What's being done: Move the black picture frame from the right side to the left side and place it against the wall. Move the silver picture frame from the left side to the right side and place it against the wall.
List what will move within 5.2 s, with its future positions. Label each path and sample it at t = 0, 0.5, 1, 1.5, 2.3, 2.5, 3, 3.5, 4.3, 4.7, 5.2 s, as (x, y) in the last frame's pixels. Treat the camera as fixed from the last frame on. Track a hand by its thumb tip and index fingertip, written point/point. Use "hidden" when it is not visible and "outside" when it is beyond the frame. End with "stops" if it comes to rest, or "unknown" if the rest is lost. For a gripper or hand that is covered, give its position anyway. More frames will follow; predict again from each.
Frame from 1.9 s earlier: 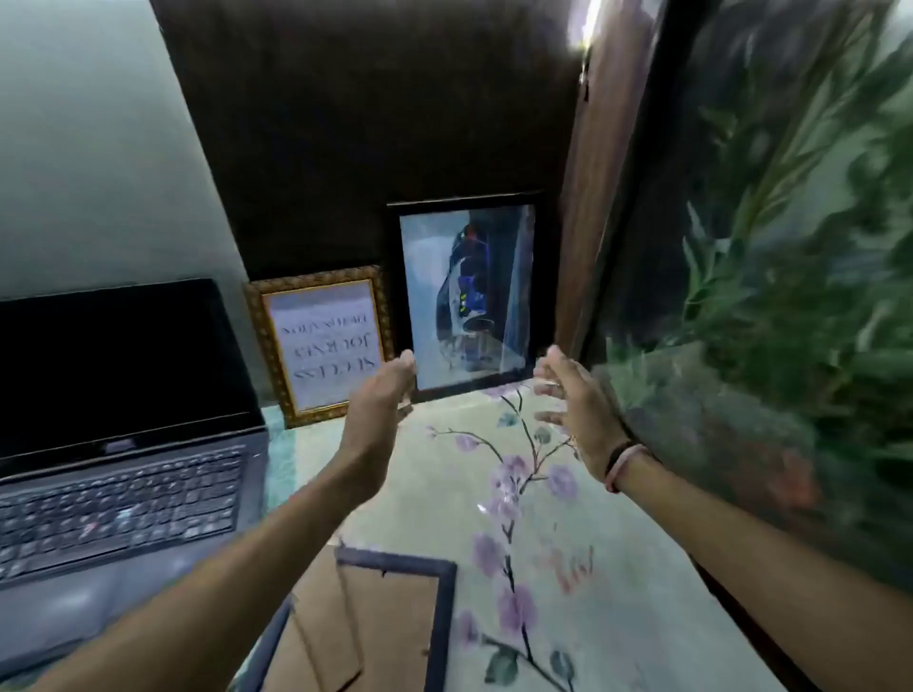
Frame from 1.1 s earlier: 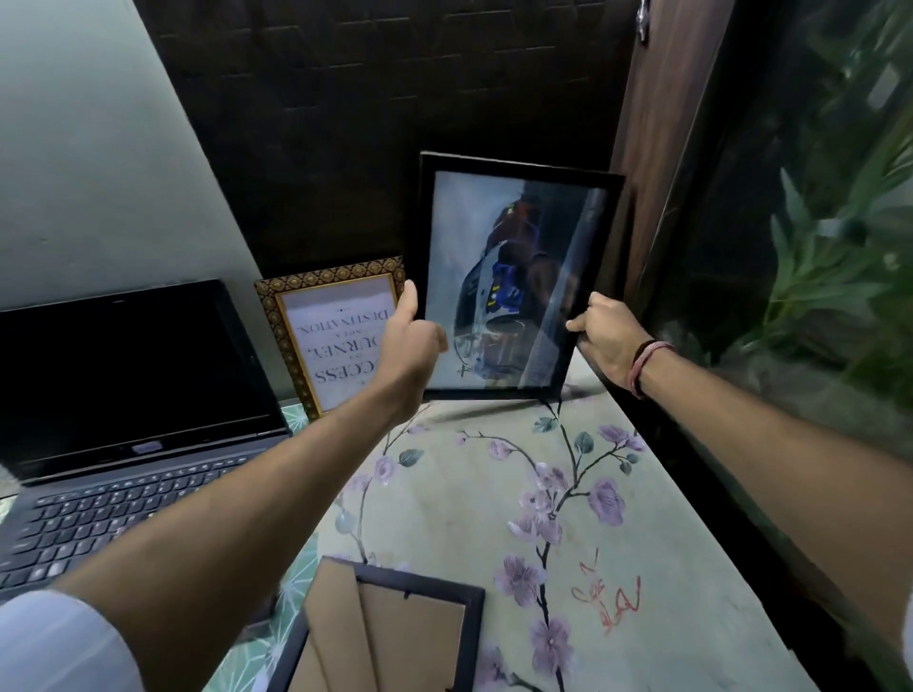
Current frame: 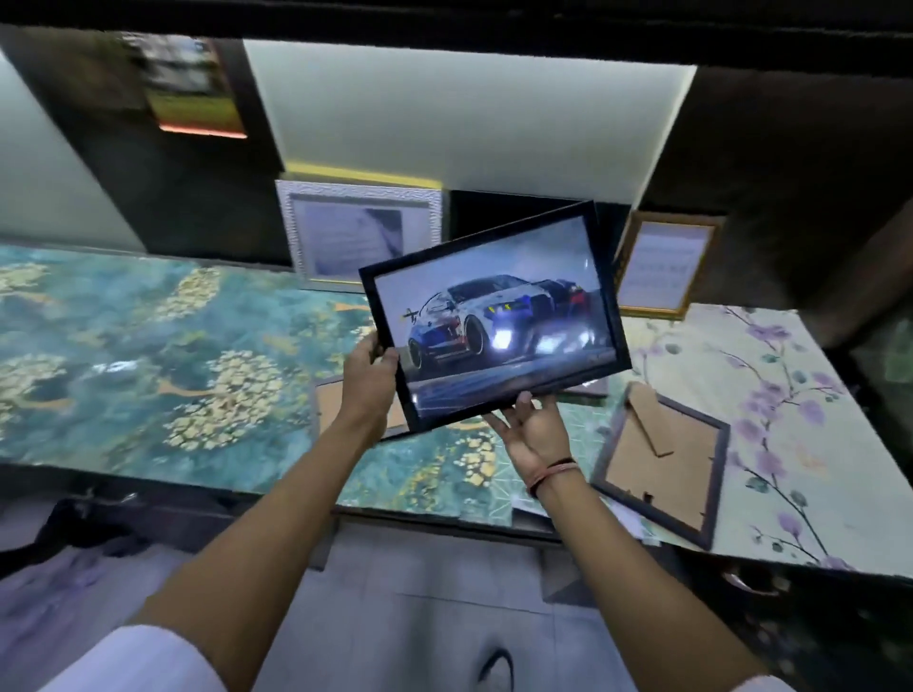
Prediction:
black frame with car picture: (495, 318) (396, 327) (373, 345) stops
silver textured picture frame: (361, 233) (361, 233) (361, 233) (361, 233) (357, 236) (338, 226) (376, 277) (496, 342) (765, 400) (776, 390) (781, 384)
left hand: (391, 350)/(394, 331) (298, 349)/(313, 334) (292, 347)/(306, 349) (293, 343)/(292, 339) (298, 269)/(282, 248) (281, 256)/(271, 246) (290, 294)/(300, 281) (396, 317)/(410, 308) (717, 347)/(722, 360) (719, 338)/(741, 337) (716, 377)/(732, 375)
right hand: (509, 400)/(521, 374) (495, 351)/(492, 344) (453, 366)/(451, 368) (442, 326)/(442, 327) (425, 263)/(412, 254) (408, 238)/(406, 238) (462, 283)/(459, 297) (596, 390)/(600, 400) (827, 527)/(813, 519) (900, 460)/(901, 462) (867, 421)/(860, 406)

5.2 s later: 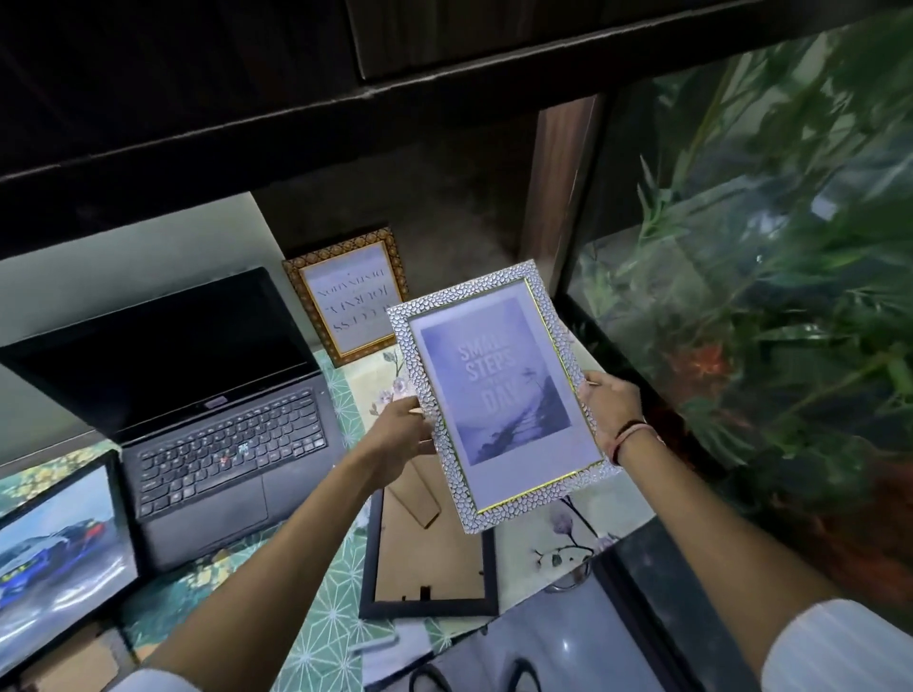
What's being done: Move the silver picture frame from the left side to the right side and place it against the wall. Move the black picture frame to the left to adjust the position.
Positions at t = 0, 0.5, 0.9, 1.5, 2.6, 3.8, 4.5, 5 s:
black frame with car picture: (54, 559) (54, 559) (54, 559) (54, 559) (54, 559) (36, 578) outside outside
silver textured picture frame: (502, 391) (480, 273) (475, 235) stops
left hand: (434, 428)/(444, 421) (423, 308)/(429, 310) (409, 273)/(418, 281) (409, 289)/(420, 267) (371, 357)/(375, 335) outside outside outside
right hand: (581, 392)/(572, 379) (547, 292)/(535, 282) (543, 264)/(538, 242) (530, 273)/(517, 247) (415, 346)/(414, 346) (144, 526)/(118, 532) (85, 457)/(81, 446) (67, 455)/(89, 409)

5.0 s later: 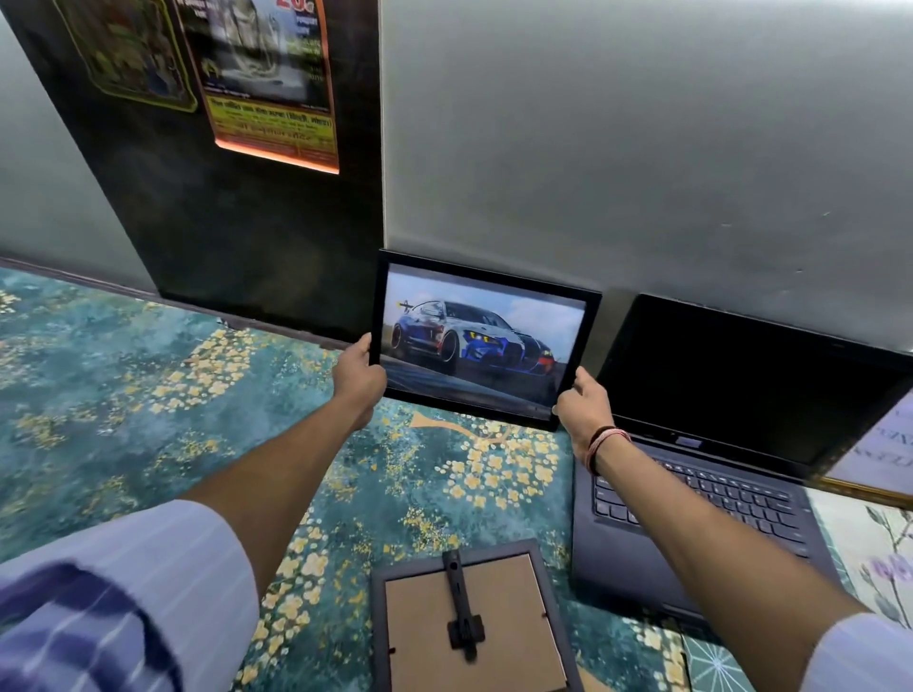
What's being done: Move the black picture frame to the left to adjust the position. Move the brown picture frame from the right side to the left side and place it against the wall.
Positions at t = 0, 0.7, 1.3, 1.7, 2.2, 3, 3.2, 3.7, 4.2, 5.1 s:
brown-gold ornate 'Success' frame: (877, 454) (877, 454) (877, 454) (877, 454) (877, 454) (895, 431) (888, 429) (877, 439) outside (547, 522)
left hand: (369, 383)/(362, 342) (389, 393)/(375, 342) (417, 424)/(394, 377) (496, 480)/(483, 426) (763, 533)/(751, 479) outside outside/(897, 451) outside/(883, 458) outside/(911, 497) (444, 550)/(466, 544)
right hand: (561, 404)/(576, 372) (551, 404)/(587, 375) (556, 434)/(581, 391) (619, 491)/(622, 447) (869, 544)/(849, 512) outside outside outside outside (610, 477)/(592, 463)

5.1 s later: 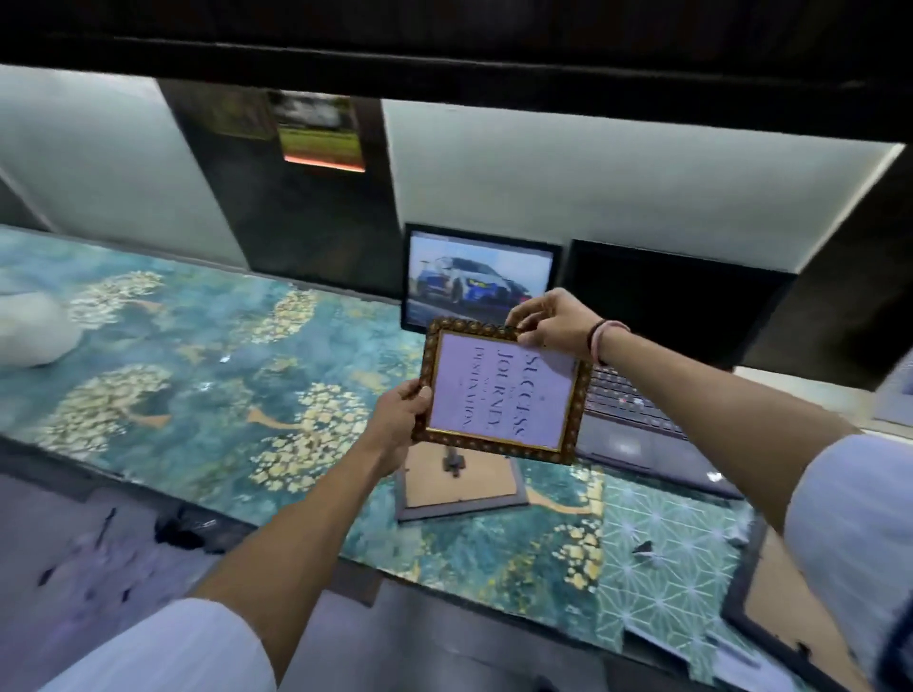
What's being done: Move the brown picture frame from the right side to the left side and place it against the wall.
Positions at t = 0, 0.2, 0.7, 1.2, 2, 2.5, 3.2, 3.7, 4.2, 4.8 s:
brown-gold ornate 'Success' frame: (504, 392) (439, 373) (392, 330) (362, 298) (375, 277) (377, 281) (374, 275) (375, 277) (368, 298) (368, 298)
left hand: (429, 393)/(442, 390) (379, 403)/(381, 401) (358, 379)/(359, 370) (343, 361)/(349, 350) (331, 289)/(320, 275) (329, 282)/(335, 280) (336, 291)/(333, 267) (335, 285)/(331, 265) (427, 348)/(420, 332) (705, 516)/(682, 499)
right hand: (524, 345)/(512, 337) (480, 302)/(491, 286) (431, 289)/(433, 281) (364, 241)/(354, 246) (370, 227)/(357, 222) (392, 275)/(401, 259) (388, 269)/(373, 254) (391, 279)/(404, 262) (486, 353)/(488, 348) (774, 516)/(760, 512)

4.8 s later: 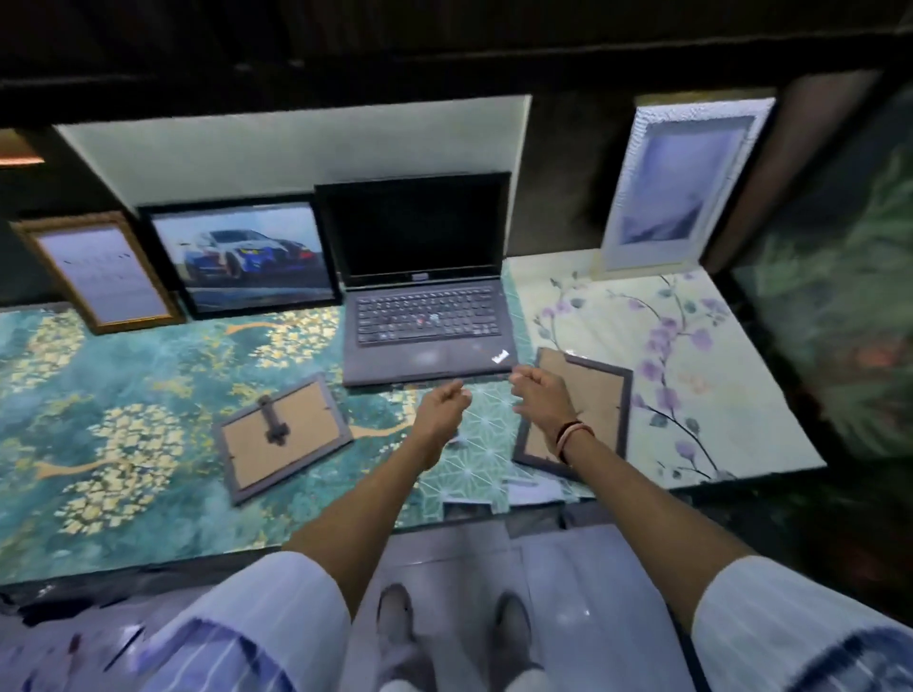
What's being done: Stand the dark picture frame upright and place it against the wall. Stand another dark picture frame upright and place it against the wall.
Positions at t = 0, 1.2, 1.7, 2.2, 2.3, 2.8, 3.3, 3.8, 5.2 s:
dark 'Stay Focused' frame: (582, 411) (610, 383) (616, 378) (613, 347) (612, 344) (608, 337) (599, 341) (602, 348) (602, 348)
left hand: (471, 398)/(462, 390) (562, 384)/(568, 382) (596, 333)/(589, 336) (574, 312)/(593, 339) (565, 311)/(590, 341) (559, 339)/(578, 353) (551, 357)/(556, 348) (515, 383)/(504, 369) (240, 399)/(260, 410)
right hand: (512, 380)/(505, 380) (655, 424)/(659, 399) (666, 401)/(663, 384) (680, 338)/(676, 339) (675, 340)/(666, 345) (665, 353)/(654, 367) (651, 364)/(639, 372) (590, 420)/(584, 418) (334, 434)/(337, 438)

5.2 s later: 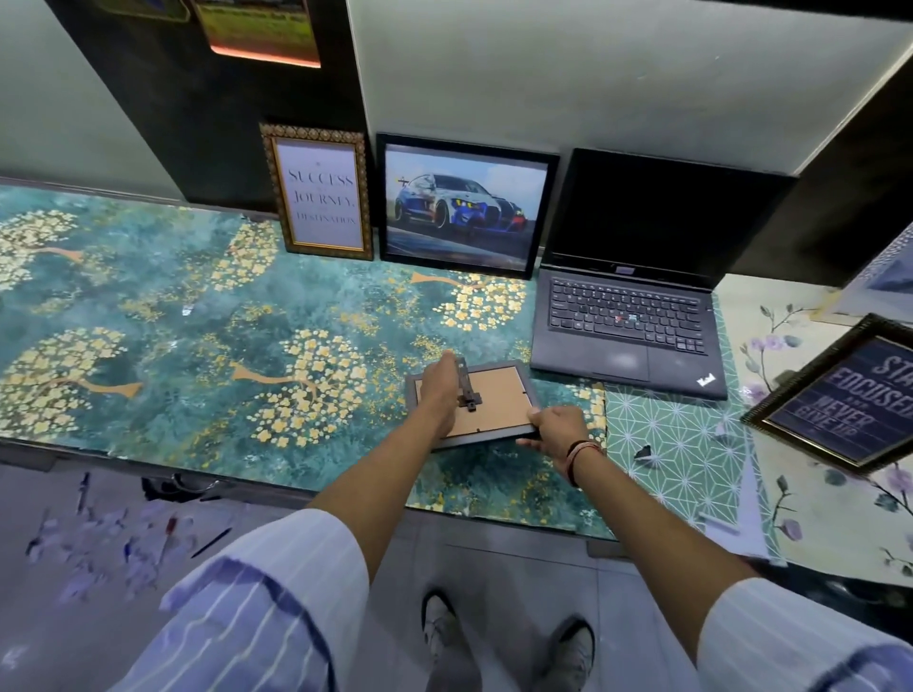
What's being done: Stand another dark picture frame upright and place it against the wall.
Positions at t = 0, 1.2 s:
small dark 'Great Things' frame: (478, 404) (454, 339)
left hand: (449, 356)/(466, 372) (382, 351)/(413, 350)
right hand: (527, 416)/(531, 422) (511, 317)/(511, 314)

